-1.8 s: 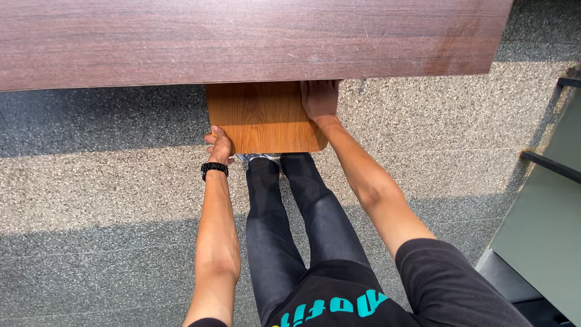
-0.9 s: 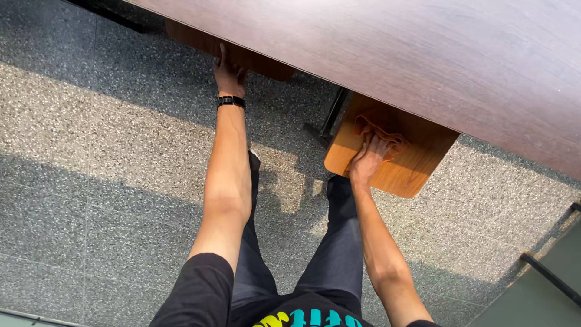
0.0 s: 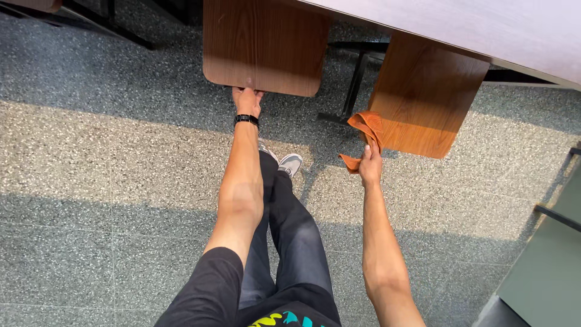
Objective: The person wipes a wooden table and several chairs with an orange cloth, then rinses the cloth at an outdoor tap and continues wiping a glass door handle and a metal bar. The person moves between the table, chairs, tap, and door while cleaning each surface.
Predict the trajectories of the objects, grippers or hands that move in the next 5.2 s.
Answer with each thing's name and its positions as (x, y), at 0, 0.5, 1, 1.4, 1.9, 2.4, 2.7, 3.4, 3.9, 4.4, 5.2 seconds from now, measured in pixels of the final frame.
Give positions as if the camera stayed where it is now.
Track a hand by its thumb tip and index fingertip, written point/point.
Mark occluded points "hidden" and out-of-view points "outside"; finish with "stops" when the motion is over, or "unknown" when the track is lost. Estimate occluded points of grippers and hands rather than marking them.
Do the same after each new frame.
orange cloth: (365, 136) (356, 137) (237, 60) (309, 69) (262, 51) (255, 87) (276, 52) (209, 71) (315, 91) (307, 85) (82, 25)
wooden stool with black legs: (265, 44) (271, 69) (268, 81) stops
wooden stool with black legs: (32, 5) (32, 5) (32, 5) (32, 5) (32, 5) (32, 5) (32, 5) (32, 5) (32, 5) (32, 5) outside
left hand: (251, 76)/(243, 71) (248, 114)/(243, 109) (198, 101)/(223, 100) (201, 103)/(221, 107) (202, 109)/(225, 111) (203, 103)/(227, 106) (199, 102)/(219, 104) (182, 122)/(209, 112) (216, 87)/(200, 93) (186, 75)/(207, 85) outside
right hand: (368, 143)/(373, 138) (356, 140)/(355, 136) (219, 84)/(214, 59) (292, 49)/(307, 32) (234, 40)/(233, 21) (232, 109)/(228, 87) (245, 39)/(244, 15) (198, 103)/(186, 84) (289, 111)/(302, 89) (280, 82)/(293, 66) (96, 29)/(100, 14)

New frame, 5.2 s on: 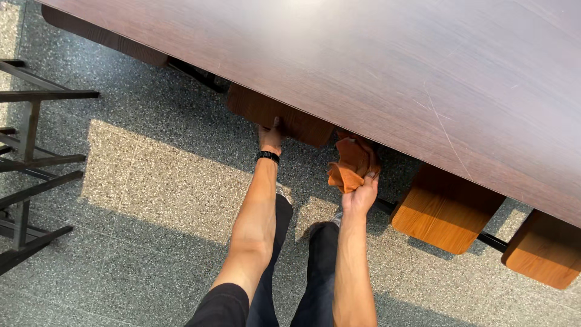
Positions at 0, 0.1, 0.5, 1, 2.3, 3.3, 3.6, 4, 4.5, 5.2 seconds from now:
orange cloth: (354, 163) (355, 164) (320, 153) (228, 96) (322, 145) (248, 108) (261, 105) (241, 107) (239, 111) (215, 95)
wooden stool with black legs: (280, 116) (280, 122) (274, 132) stops
wooden stool with black legs: (104, 38) (104, 38) (104, 38) (104, 38) (104, 38) (104, 38) (104, 38) (104, 33) (114, 54) (128, 74)
left hand: (279, 114)/(269, 108) (276, 129)/(269, 125) (268, 159)/(261, 155) (216, 168)/(224, 175) (238, 129)/(220, 129) (172, 129)/(196, 130) (118, 52)/(134, 59) (131, 39)/(137, 47) (135, 80)/(140, 82) (126, 127)/(135, 131)
right hand: (371, 173)/(372, 160) (373, 170)/(374, 158) (313, 177)/(316, 161) (235, 126)/(225, 111) (310, 135)/(319, 132) (239, 112)/(251, 108) (232, 105)/(247, 88) (220, 130)/(235, 114) (224, 130)/(240, 115) (197, 120)/(207, 117)

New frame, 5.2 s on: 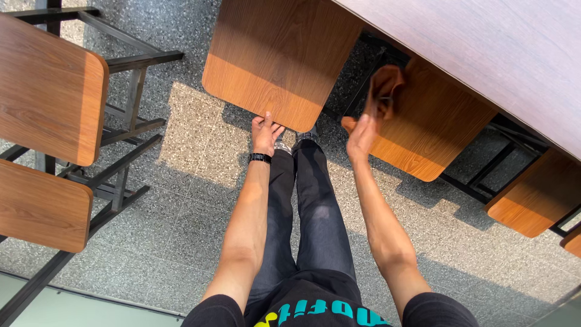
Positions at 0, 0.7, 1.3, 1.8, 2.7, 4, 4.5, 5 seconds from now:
orange cloth: (381, 94) (237, 21) (267, 38) (239, 67) (214, 26) (297, 120) (274, 48) (245, 75)
wooden stool with black legs: (47, 91) (47, 91) (47, 91) (47, 91) (47, 91) (47, 91) (47, 91) (89, 111)
left hand: (265, 114)/(267, 116) (89, 182)/(56, 166) outside outside outside (255, 103)/(242, 75) (201, 99)/(199, 93) (88, 130)/(113, 121)
right hand: (361, 118)/(360, 112) (243, 66)/(233, 42) (266, 84)/(259, 60) (234, 100)/(223, 81) (204, 52)/(194, 29) (282, 137)/(294, 114) (253, 69)/(270, 44) (243, 96)/(243, 80)

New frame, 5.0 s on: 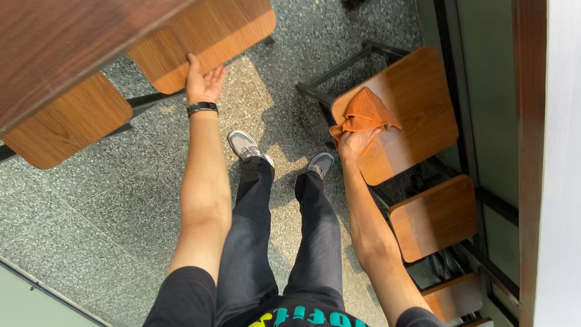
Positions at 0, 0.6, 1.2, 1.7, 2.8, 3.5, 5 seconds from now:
orange cloth: (365, 115) (362, 117) (195, 104) (236, 48) (280, 45) (273, 51) (220, 97)
wooden stool with black legs: (204, 41) (216, 66) (231, 91) stops
wooden stool with black legs: (71, 123) (71, 123) (71, 123) (71, 123) (71, 123) (71, 123) (82, 153)
left hand: (188, 56)/(203, 59) (222, 90)/(223, 89) (235, 166)/(248, 146) (200, 147)/(216, 137) (187, 149)/(207, 141) (199, 131)/(207, 136) (124, 155)/(136, 151)
right hand: (350, 128)/(359, 117) (358, 115)/(367, 104) (204, 143)/(186, 125) (198, 33)/(199, 16) (265, 63)/(276, 42) (246, 48)/(251, 20) (206, 104)/(213, 82)

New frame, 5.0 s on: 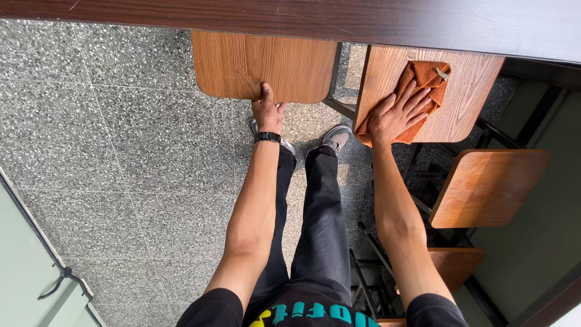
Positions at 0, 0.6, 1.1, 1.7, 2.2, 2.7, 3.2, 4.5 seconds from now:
orange cloth: (413, 98) (414, 97) (345, 85) (324, 82) (259, 84) (330, 88) (264, 57) (332, 76)
wooden stool with black legs: (263, 66) (283, 84) (279, 96) (288, 82) stops
left hand: (265, 85)/(265, 85) (283, 120)/(283, 117) (286, 125)/(291, 126) (213, 110)/(239, 104) (203, 113)/(232, 98) (204, 126)/(226, 115) (194, 149)/(216, 137) (270, 91)/(261, 69)
right hand: (394, 95)/(415, 81) (397, 96)/(417, 82) (317, 68)/(328, 47) (310, 94)/(323, 74) (214, 82)/(209, 53) (306, 125)/(311, 103) (201, 49)/(210, 37) (321, 42)/(328, 41)

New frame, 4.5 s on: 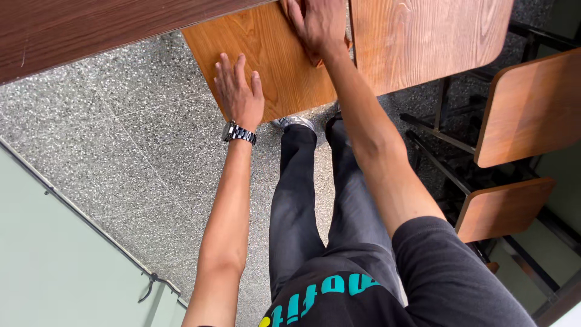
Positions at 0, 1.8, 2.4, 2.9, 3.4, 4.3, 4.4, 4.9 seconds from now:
orange cloth: (316, 38) hidden (434, 44) (517, 121) (534, 76) (525, 145) (528, 161) (566, 107)
left hand: (255, 75)/(240, 56) (398, 84)/(393, 59) (392, 107)/(384, 102) (461, 102)/(465, 88) (438, 103)/(442, 88) (461, 109)/(460, 90) (484, 115)/(487, 96) (513, 112)/(529, 83)

